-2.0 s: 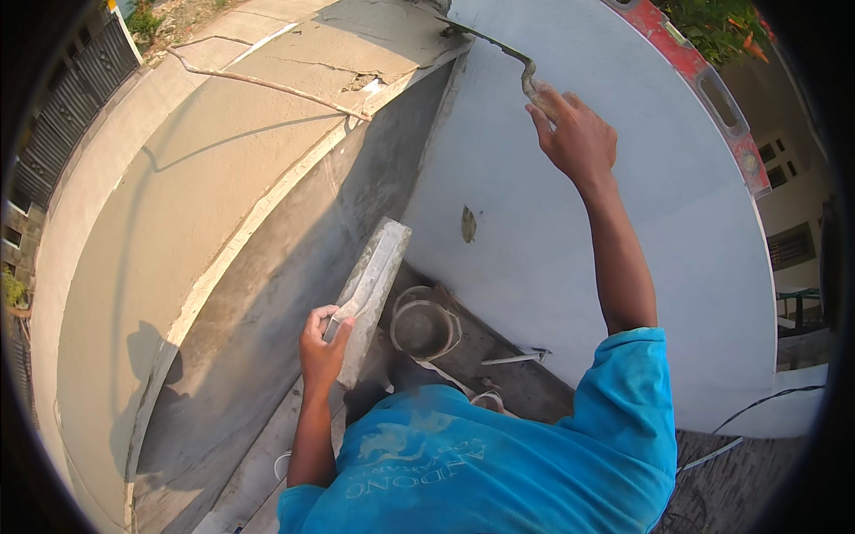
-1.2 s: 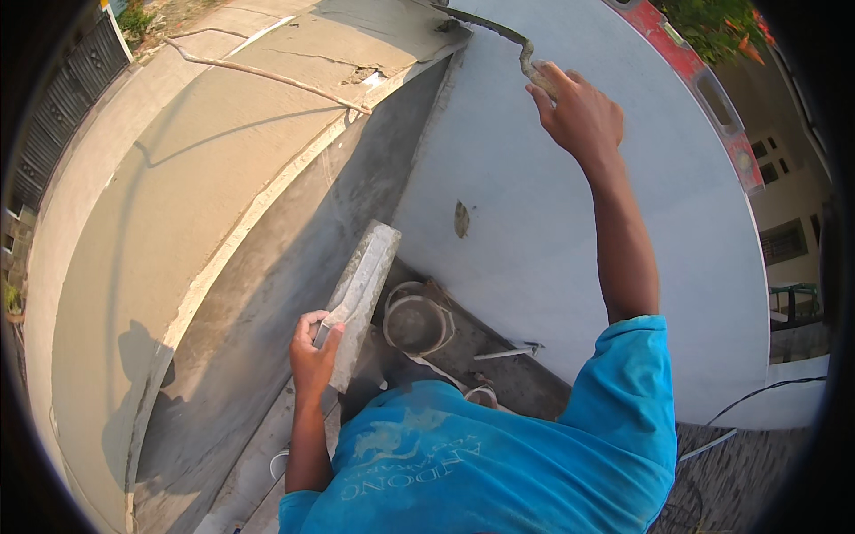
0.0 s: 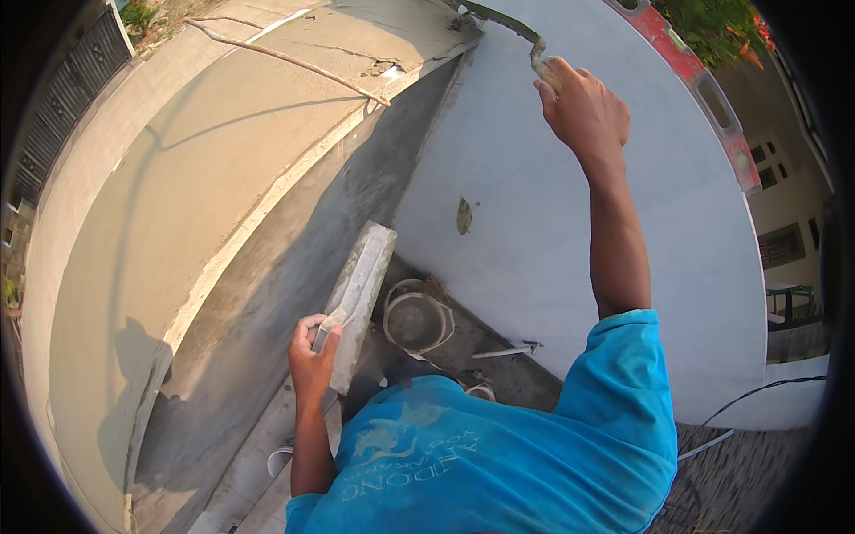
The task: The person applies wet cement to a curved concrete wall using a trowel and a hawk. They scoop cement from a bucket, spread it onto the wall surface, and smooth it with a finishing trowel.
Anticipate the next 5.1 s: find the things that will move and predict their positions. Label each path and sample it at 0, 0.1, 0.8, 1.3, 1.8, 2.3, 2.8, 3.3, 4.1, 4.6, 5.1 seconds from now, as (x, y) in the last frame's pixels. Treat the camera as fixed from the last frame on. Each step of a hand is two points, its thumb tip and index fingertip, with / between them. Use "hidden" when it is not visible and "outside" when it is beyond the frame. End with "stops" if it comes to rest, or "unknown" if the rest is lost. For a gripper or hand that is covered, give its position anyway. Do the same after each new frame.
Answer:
cement trowel with wooden handle: (518, 28) (512, 33) (511, 38) (522, 27) (527, 185) (490, 192) (471, 213) (533, 145) (499, 34) (504, 59) (512, 32)
right hand: (543, 87)/(552, 77) (540, 90)/(550, 80) (537, 92)/(543, 73) (538, 86)/(542, 69) (518, 244)/(526, 224) (496, 243)/(504, 230) (478, 255)/(487, 245) (542, 193)/(535, 187) (538, 41)/(536, 44) (550, 61)/(549, 66) (554, 43)/(554, 55)

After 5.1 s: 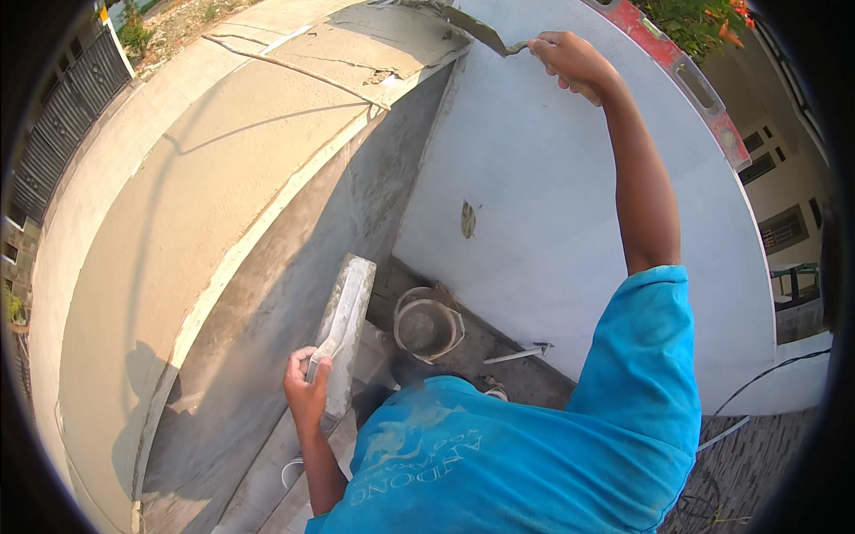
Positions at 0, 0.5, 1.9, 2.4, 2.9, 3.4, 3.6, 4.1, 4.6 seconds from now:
cement trowel with wooden handle: (488, 37) (449, 25) (414, 3) (386, 26) (424, 3) (341, 45) (341, 41) (495, 179) (495, 286)
long rectangular plastering float: (343, 332) (347, 329) (347, 332) (344, 329) (346, 331) (347, 326) (348, 324) (390, 253) (354, 219)
left hand: (326, 360)/(316, 351) (328, 361)/(317, 351) (332, 370)/(320, 361) (331, 364)/(318, 355) (332, 366)/(318, 356) (330, 361)/(318, 351) (335, 356)/(322, 345) (406, 273)/(407, 255) (402, 222)/(392, 192)
right hand: (533, 46)/(535, 57) (478, 26)/(488, 36) (471, 9)/(472, 8) (423, 13)/(426, 9) outside/(462, 2) (385, 26)/(395, 28) (393, 25)/(400, 35) (535, 227)/(515, 218) (550, 318)/(545, 305)

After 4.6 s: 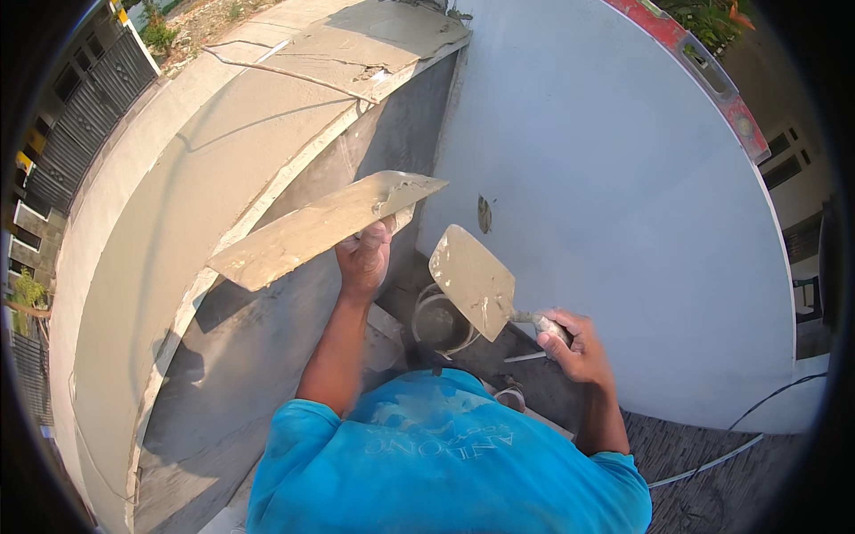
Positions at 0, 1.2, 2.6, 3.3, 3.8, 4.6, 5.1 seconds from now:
cement trowel with wooden handle: (482, 294) (439, 94) (386, 283) (317, 339) (309, 352) (303, 363) (301, 364)
long rectangular plastering float: (329, 227) (356, 302) (544, 66) (418, 38) (456, 35) (470, 21) (475, 16)
left hand: (376, 229)/(368, 198) (374, 312)/(367, 295) (406, 347)/(402, 346) (337, 383)/(337, 389) (333, 390)/(333, 396) (330, 398)/(330, 403) (326, 401)/(328, 405)
right hand: (540, 330)/(537, 315) (506, 98)/(512, 116) (583, 122)/(582, 107) (430, 33)/(446, 15) (458, 12)/(470, 13) (460, 3)/(465, 7) outside

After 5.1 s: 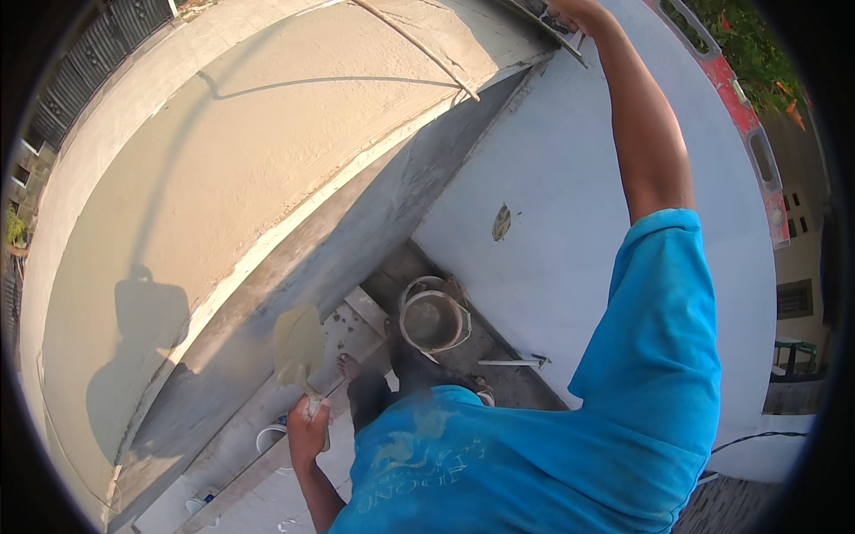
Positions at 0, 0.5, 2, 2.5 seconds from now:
long rectangular plastering float: (542, 27) (545, 25) (465, 30) (569, 41)
right hand: (538, 1)/(537, 3) outside outside/(465, 1) outside/(561, 9)

